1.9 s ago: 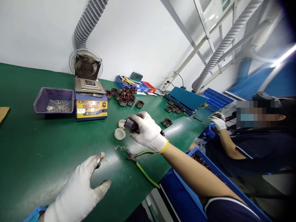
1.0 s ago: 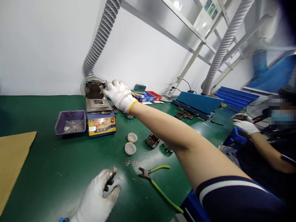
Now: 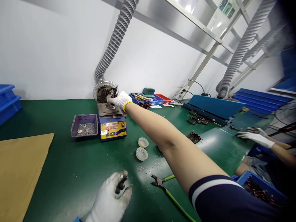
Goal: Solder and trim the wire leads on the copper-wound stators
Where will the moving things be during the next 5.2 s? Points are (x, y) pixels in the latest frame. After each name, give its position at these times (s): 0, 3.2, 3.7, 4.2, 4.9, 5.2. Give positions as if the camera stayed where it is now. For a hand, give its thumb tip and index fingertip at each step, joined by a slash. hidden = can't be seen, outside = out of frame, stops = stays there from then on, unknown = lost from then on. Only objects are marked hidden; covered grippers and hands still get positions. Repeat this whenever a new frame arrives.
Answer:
copper-wound stator: hidden (175, 146) outside (146, 200) outside outside
left hand: (126, 186)/(129, 177) (135, 202)/(123, 172) outside/(159, 209) (144, 206)/(130, 181) (120, 184)/(118, 181) (134, 198)/(125, 215)
right hand: (108, 99)/(114, 100) (160, 148)/(166, 143) outside outside/(137, 179) outside/(134, 208) outside/(139, 196)

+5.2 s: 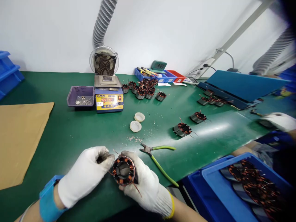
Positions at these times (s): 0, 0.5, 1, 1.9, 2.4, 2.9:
copper-wound stator: (124, 171) (125, 169) (125, 174) (149, 134) (144, 124) (146, 116)
left hand: (115, 154)/(106, 164) (113, 162)/(102, 167) (117, 154)/(109, 164) (115, 158)/(114, 143) (115, 153)/(115, 144) (116, 152)/(116, 145)
right hand: (122, 187)/(124, 155) (122, 185)/(124, 154) (123, 191)/(122, 159) (148, 143)/(145, 126) (142, 128)/(141, 120) (146, 120)/(141, 112)

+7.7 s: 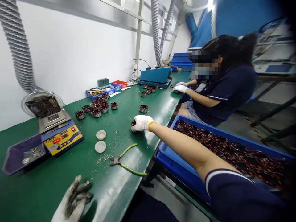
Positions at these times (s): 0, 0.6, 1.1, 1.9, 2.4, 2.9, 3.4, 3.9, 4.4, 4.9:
copper-wound stator: (135, 125) (63, 204) outside (84, 204) (89, 202) (102, 144) (95, 145) (93, 137) (92, 138) (43, 108)
left hand: (83, 193)/(79, 177) (83, 209)/(79, 186) (54, 206)/(71, 197) (81, 197)/(78, 213) (67, 194)/(71, 191) (74, 189)/(77, 183) (77, 188)/(79, 184) (77, 187)/(79, 183) (75, 187)/(78, 181) (71, 186)/(75, 176)
right hand: (132, 130)/(135, 125) (86, 217)/(81, 175) outside/(76, 199) outside/(89, 189) outside/(95, 186) (110, 150)/(108, 134) (104, 150)/(103, 140) (104, 140)/(99, 129) (98, 136)/(96, 137) (49, 110)/(50, 110)

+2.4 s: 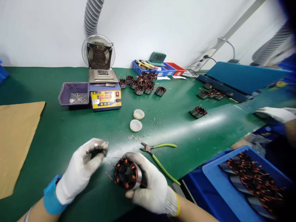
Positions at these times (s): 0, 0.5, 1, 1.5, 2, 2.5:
copper-wound stator: (128, 174) (152, 124) (144, 121) (149, 112) (146, 112) (105, 52)
left hand: (105, 151)/(106, 149) (107, 148)/(107, 143) (109, 148)/(108, 144) (109, 147)/(108, 143) (108, 147)/(108, 141) (107, 144)/(107, 136)
right hand: (127, 198)/(127, 158) (149, 132)/(151, 115) (142, 128)/(141, 118) (146, 118)/(145, 104) (142, 112)/(137, 111) (104, 57)/(103, 57)

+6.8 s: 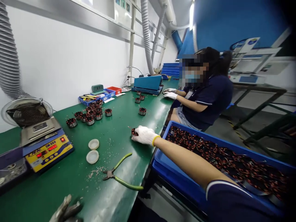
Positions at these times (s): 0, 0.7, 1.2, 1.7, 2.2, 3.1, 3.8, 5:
copper-wound stator: (136, 133) outside outside outside outside outside (101, 178) (98, 154)
right hand: (132, 138)/(135, 136) outside/(70, 204) outside outside outside/(79, 218) outside/(80, 215) (102, 198)/(96, 168) (97, 161)/(95, 148)

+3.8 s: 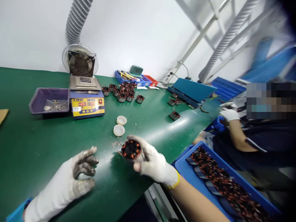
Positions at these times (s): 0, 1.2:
copper-wound stator: (132, 151) (127, 128)
left hand: (93, 179)/(94, 150) (92, 170)/(96, 151)
right hand: (133, 168)/(127, 139) (125, 134)/(124, 122)

